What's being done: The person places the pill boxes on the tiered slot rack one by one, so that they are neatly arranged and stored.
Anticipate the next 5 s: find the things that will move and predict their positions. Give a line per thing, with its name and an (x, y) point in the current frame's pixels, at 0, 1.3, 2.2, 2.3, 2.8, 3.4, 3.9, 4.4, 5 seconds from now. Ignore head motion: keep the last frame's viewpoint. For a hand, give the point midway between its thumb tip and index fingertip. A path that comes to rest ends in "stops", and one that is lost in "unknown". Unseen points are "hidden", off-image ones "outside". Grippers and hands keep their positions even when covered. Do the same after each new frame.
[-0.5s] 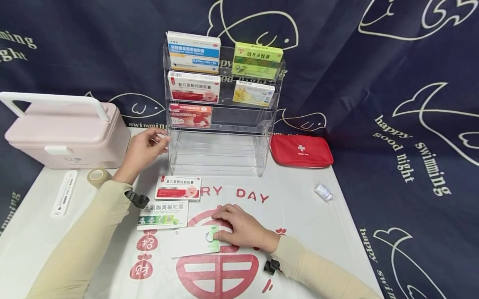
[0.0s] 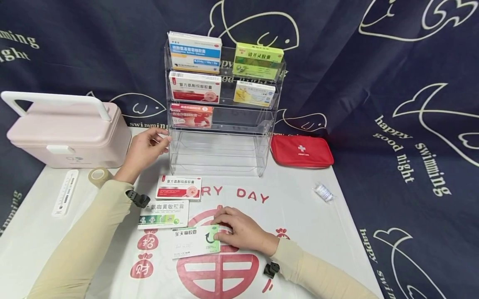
white pill box with green circle logo: (196, 241) (200, 231) (247, 108) (248, 106) (246, 115) (246, 118) (249, 119) stops
right hand: (217, 233) (219, 227) (268, 105) (268, 102) (264, 109) (267, 113) (272, 114) (272, 114) (217, 180)

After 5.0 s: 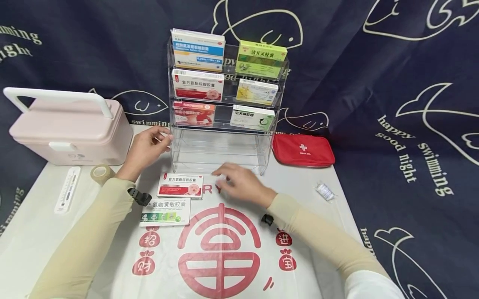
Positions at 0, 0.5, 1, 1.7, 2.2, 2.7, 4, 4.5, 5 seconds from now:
white pill box with green picture stripe: (165, 212) (165, 212) (165, 212) (168, 214) (171, 211) (176, 205) (198, 127) (195, 136) (195, 139)
right hand: (219, 178) (194, 214) (194, 217) (191, 212) (193, 208) (198, 202) (221, 126) (214, 131) (215, 135)

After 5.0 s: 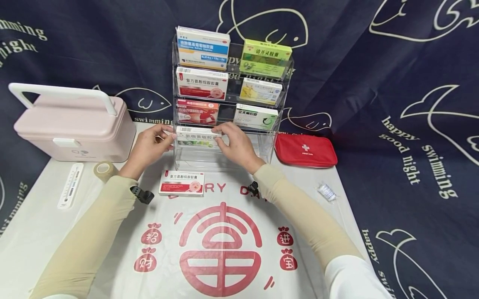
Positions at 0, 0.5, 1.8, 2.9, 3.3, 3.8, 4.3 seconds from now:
red and white pill box: (182, 183) (182, 183) (193, 192) (195, 189) (219, 157) (256, 125) (254, 126)
right hand: (218, 134) (212, 153) (211, 186) (214, 185) (241, 157) (277, 124) (275, 123)

